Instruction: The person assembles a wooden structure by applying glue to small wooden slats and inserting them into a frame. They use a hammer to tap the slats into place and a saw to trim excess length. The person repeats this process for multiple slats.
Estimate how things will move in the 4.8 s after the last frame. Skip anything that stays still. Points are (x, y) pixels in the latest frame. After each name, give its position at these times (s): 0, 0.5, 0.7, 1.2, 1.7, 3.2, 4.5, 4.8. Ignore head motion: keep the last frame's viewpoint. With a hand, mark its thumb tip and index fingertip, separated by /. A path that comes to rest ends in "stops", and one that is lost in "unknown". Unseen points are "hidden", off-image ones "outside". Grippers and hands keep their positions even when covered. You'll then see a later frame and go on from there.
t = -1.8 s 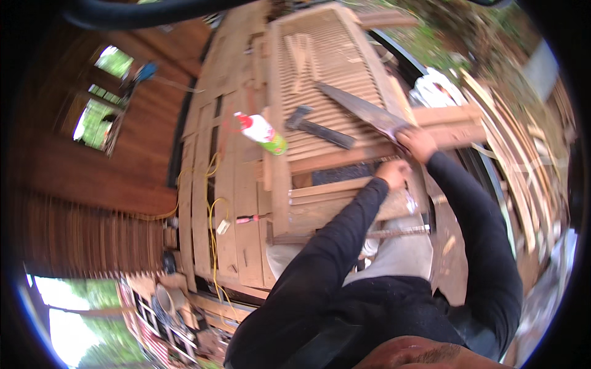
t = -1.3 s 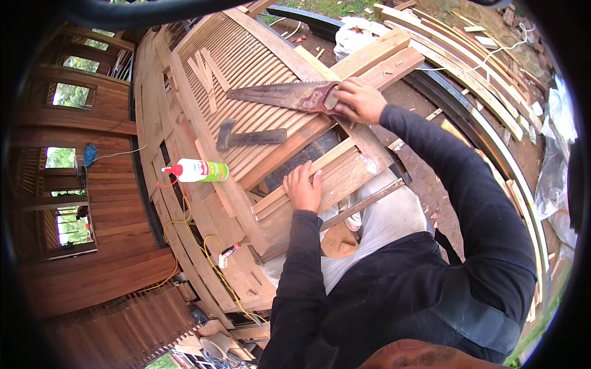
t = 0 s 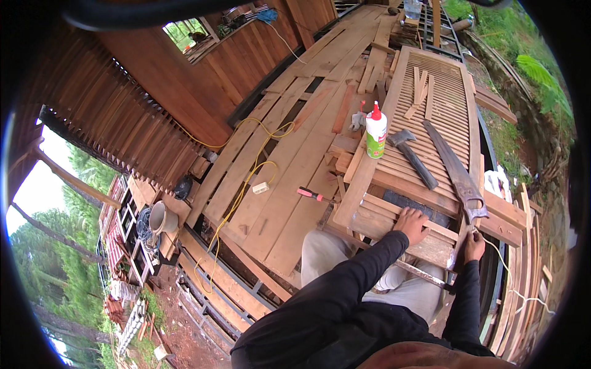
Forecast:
left hand: (427, 230)/(426, 219) (427, 230)/(425, 219) (428, 229)/(426, 219) (428, 230)/(425, 220) (426, 230)/(423, 221) (427, 228)/(425, 218) (319, 250)/(318, 251) (319, 238)/(318, 241)
right hand: (470, 231)/(472, 234) (474, 256)/(471, 265) (475, 255)/(471, 261) (472, 257)/(470, 261) (474, 256)/(470, 262) (474, 245)/(466, 251) stops

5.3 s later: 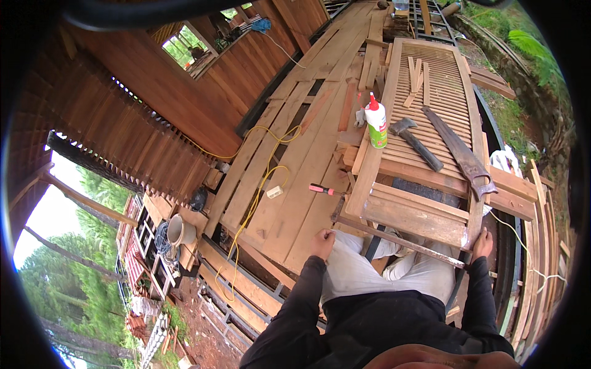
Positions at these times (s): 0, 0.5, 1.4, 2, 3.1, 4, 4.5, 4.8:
left hand: (333, 233)/(332, 234) (340, 229)/(338, 231) (336, 230)/(337, 232) (407, 210)/(405, 200) (440, 213)/(439, 204) (445, 215)/(441, 205) (449, 217)/(443, 203) (449, 217)/(441, 210)
right hand: (485, 227)/(481, 234) (485, 233)/(482, 239) (483, 237)/(484, 238) (478, 228)/(473, 238) (481, 227)/(476, 237) (484, 230)/(478, 239) (422, 176)/(423, 166) (377, 152)/(371, 144)

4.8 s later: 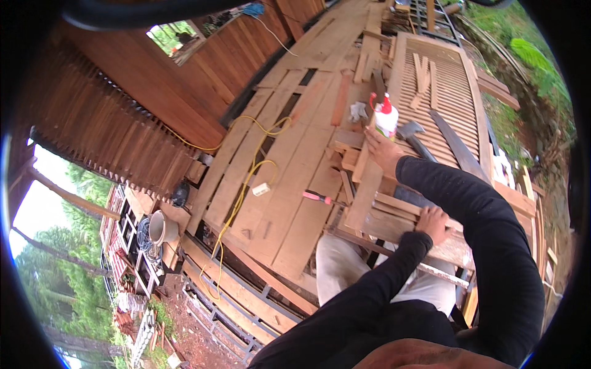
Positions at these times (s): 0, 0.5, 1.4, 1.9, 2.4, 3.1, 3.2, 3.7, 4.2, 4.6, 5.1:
white and green glue bottle with red nozzle: (386, 120) (414, 155) (552, 256) hidden (550, 251) (517, 232) (514, 229) (512, 225) (512, 223) (512, 220) (515, 232)
right hand: (379, 157)/(372, 147) (427, 164)/(424, 142) (550, 261)/(555, 253) (551, 261)/(560, 258) (549, 268)/(553, 251) (509, 229)/(519, 223) (505, 227)/(515, 220) (503, 222)/(513, 215) (504, 221)/(514, 214) (504, 217)/(513, 212) (509, 228)/(516, 224)

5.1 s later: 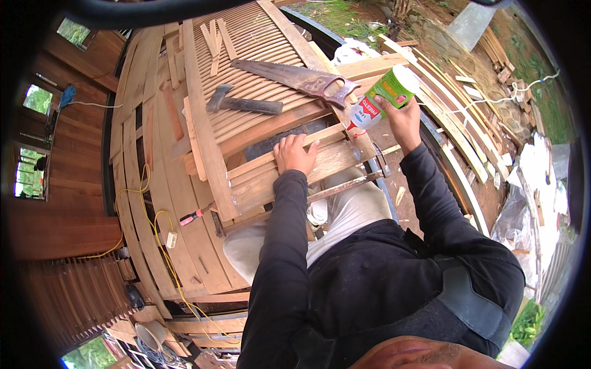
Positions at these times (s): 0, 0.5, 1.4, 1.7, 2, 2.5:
white and green glue bottle with red nozzle: (382, 97) (385, 98) (393, 110) stops
right hand: (376, 97)/(384, 87) (380, 96)/(387, 88) (391, 106)/(395, 101) stops

